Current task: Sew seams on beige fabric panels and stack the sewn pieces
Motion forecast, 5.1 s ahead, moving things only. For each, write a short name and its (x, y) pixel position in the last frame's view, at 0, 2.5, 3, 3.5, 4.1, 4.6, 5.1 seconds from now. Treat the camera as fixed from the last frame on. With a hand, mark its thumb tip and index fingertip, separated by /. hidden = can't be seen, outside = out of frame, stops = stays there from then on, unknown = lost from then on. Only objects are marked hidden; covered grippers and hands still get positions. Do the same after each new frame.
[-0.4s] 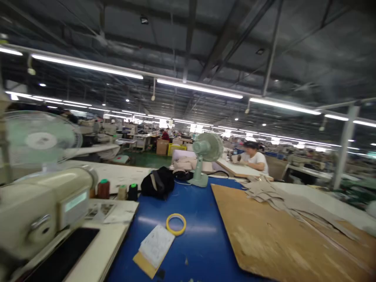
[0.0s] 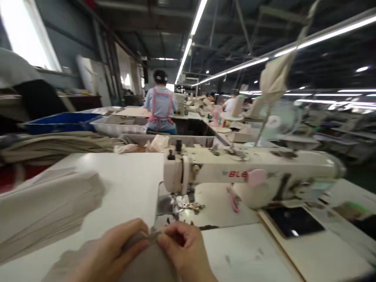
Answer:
beige fabric piece with seams: (150, 262) (143, 228) (133, 228) (121, 229) (132, 225) (134, 222) (128, 223)
right hand: (152, 234)/(154, 239) (180, 210)/(172, 215) unknown

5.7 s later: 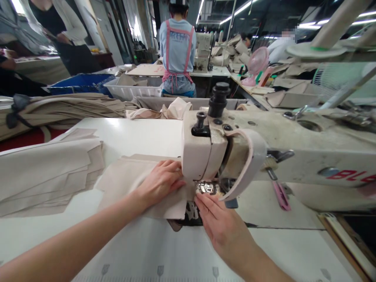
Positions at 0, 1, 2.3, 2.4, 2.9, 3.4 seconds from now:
beige fabric piece with seams: (144, 186) (156, 229) (163, 237) (169, 237) (171, 236) (163, 237)
left hand: (184, 181)/(180, 182) (182, 248)/(194, 218) (193, 195)/(189, 199) (189, 191)/(188, 195) (187, 209)/(186, 194) outside/(192, 266)
right hand: (203, 214)/(193, 199) (202, 247)/(197, 214) (196, 231)/(192, 214) (199, 224)/(192, 213) (200, 233)/(199, 214) outside/(198, 238)

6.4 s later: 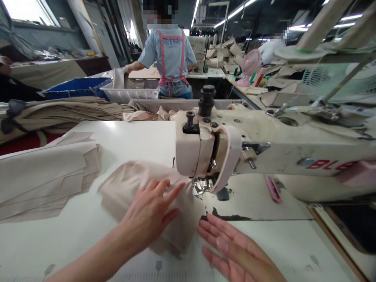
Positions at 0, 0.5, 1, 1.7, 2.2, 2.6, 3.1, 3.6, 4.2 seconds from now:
beige fabric piece with seams: (150, 200) (147, 208) (145, 206) (146, 202) (142, 196) (142, 196) (142, 186) (141, 182) (139, 184)
left hand: (176, 202)/(184, 186) (187, 239)/(204, 225) (191, 194)/(189, 197) (186, 186)/(189, 188) (186, 180)/(189, 180) (193, 207)/(197, 209) (192, 196)/(198, 198) (187, 194)/(193, 199) (189, 191)/(193, 195)
right hand: (216, 241)/(202, 220) (197, 209)/(193, 211) (200, 223)/(194, 201) (202, 216)/(190, 196) (205, 215)/(190, 201) (207, 237)/(190, 216) (206, 221)/(188, 201) (208, 217)/(192, 201) (217, 215)/(199, 195)

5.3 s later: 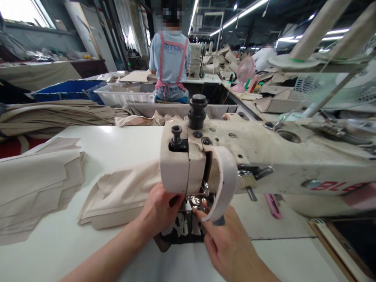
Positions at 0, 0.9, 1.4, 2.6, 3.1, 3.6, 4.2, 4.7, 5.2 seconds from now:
beige fabric piece with seams: (126, 197) (127, 191) (123, 213) (141, 238) (121, 269) outside outside outside (118, 279)
right hand: (212, 230)/(193, 209) (210, 229)/(191, 213) (209, 228)/(193, 215) (185, 264)/(183, 273) unknown

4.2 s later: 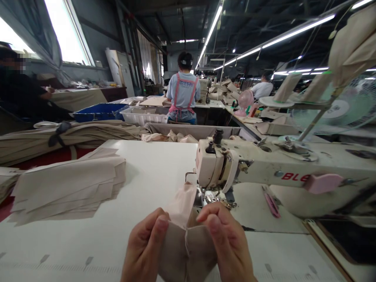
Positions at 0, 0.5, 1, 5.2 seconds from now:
beige fabric piece with seams: (185, 239) (191, 241) (166, 237) hidden
left hand: (167, 217)/(164, 245) (180, 234)/(176, 253) (196, 206)/(190, 206) unknown
right hand: (207, 225)/(199, 233) (202, 230)/(209, 246) (202, 242)/(199, 234) unknown

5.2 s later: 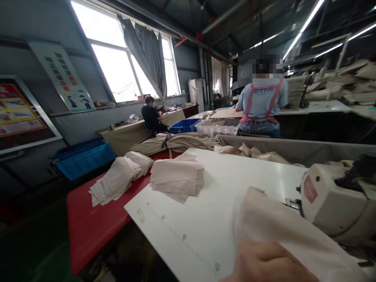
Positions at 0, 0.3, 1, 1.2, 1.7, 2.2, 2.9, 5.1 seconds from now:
beige fabric piece with seams: hidden (280, 237) (287, 248) (302, 262) (287, 272) (291, 278) outside (254, 252)

